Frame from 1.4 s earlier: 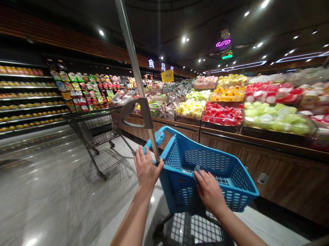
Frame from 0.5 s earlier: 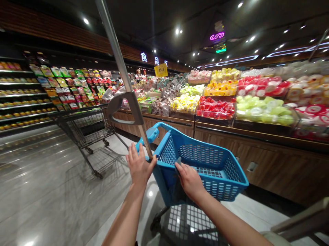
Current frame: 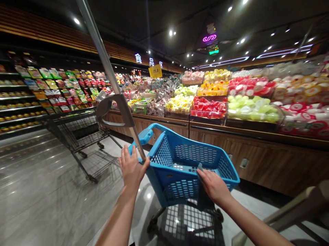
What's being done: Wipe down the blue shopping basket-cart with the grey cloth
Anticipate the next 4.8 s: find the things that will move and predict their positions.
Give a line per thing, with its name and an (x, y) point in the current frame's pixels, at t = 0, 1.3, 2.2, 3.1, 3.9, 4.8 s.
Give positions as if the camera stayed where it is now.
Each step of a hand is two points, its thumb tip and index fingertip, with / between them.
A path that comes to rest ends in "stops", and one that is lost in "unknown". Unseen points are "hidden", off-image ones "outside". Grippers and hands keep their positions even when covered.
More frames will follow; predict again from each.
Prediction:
grey cloth: (203, 193) (164, 185) (197, 190) (169, 178) (179, 180) (209, 173)
left hand: (147, 156)/(134, 145) (146, 157)/(132, 147) (149, 157)/(139, 148) (154, 153)/(150, 148) (154, 154)/(152, 151) (160, 154)/(156, 153)
right hand: (203, 180)/(197, 170) (164, 173)/(159, 160) (200, 182)/(193, 172) (170, 168)/(167, 157) (182, 171)/(177, 162) (208, 171)/(204, 161)

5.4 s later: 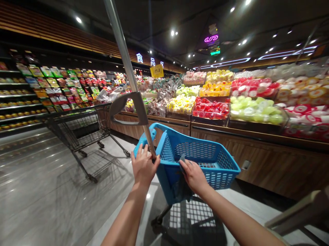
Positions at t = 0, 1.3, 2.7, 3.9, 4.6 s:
grey cloth: (182, 181) (176, 176) (191, 183) (218, 188) (176, 182)
right hand: (186, 171)/(180, 162) (178, 167)/(174, 157) (192, 174)/(187, 162) (220, 178)/(217, 167) (180, 172)/(174, 161)

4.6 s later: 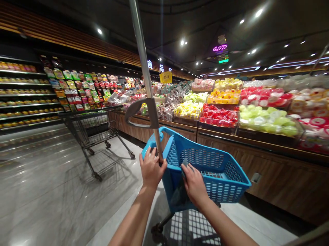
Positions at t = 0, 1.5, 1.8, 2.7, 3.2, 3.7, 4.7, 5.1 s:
grey cloth: (182, 187) (208, 186) (180, 188) (181, 187) (197, 192) (214, 195) (219, 185) (202, 191)
right hand: (186, 177)/(181, 165) (211, 186)/(205, 172) (184, 177)/(179, 164) (184, 177)/(179, 165) (199, 181)/(194, 169) (216, 185)/(211, 173) (219, 184)/(214, 172) (208, 184)/(201, 173)

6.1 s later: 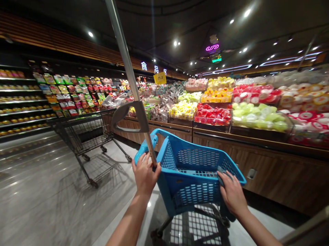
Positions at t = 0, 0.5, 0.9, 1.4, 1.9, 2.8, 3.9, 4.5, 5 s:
grey cloth: (222, 193) (178, 190) (183, 187) (203, 193) (219, 194) (183, 190) (217, 192) (189, 180) (180, 192)
left hand: (159, 163)/(157, 162) (158, 163)/(157, 163) (158, 163)/(157, 161) (159, 163)/(157, 162) (160, 163)/(158, 162) (163, 162)/(161, 162) (162, 162)/(152, 150) (160, 161)/(150, 149) (156, 163)/(145, 150)
right hand: (222, 185)/(217, 173) (182, 180)/(176, 167) (188, 180)/(181, 168) (206, 183)/(199, 172) (223, 185)/(218, 174) (186, 177)/(181, 166) (217, 182)/(213, 172) (190, 178)/(185, 166) (184, 179)/(178, 169)

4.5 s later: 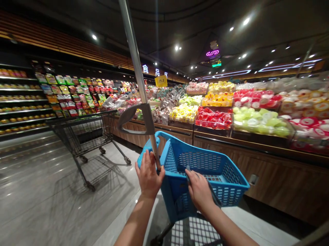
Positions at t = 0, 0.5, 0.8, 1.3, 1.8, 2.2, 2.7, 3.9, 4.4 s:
grey cloth: (190, 186) (182, 199) (194, 199) (172, 196) (211, 202) (204, 199) (203, 205) (171, 196) (177, 197)
right hand: (192, 183)/(186, 170) (185, 184)/(179, 173) (194, 185)/(189, 174) (175, 181)/(171, 169) (211, 187)/(207, 176) (202, 184)/(198, 174) (205, 189)/(200, 178) (173, 181)/(170, 168) (179, 184)/(175, 172)

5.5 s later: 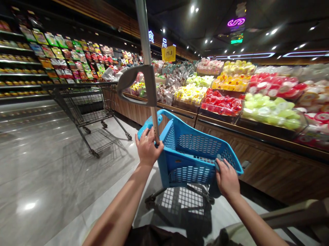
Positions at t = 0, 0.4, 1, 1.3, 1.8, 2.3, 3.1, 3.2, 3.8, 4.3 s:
blue shopping basket-cart: (190, 154) (190, 157) (187, 158) (185, 157) (184, 160) (176, 154) (177, 153) (176, 152) stops
grey cloth: (216, 180) (184, 172) (216, 186) (224, 194) (205, 208) (192, 203) (200, 191) (193, 190) (207, 188) (205, 193)
left hand: (160, 141)/(155, 128) (158, 142)/(153, 129) (154, 142)/(150, 130) (151, 138)/(142, 123) (185, 163)/(183, 147) (176, 160)/(176, 145) (173, 158)/(174, 145) (171, 157)/(171, 144) (165, 157)/(169, 143) (177, 166)/(176, 153)
right hand: (216, 170)/(215, 158) (190, 162)/(188, 151) (220, 177)/(217, 165) (226, 183)/(223, 170) (207, 191)/(204, 176) (197, 189)/(191, 175) (198, 186)/(192, 179) (192, 191)/(187, 181) (208, 175)/(202, 168) (199, 179)/(195, 173)

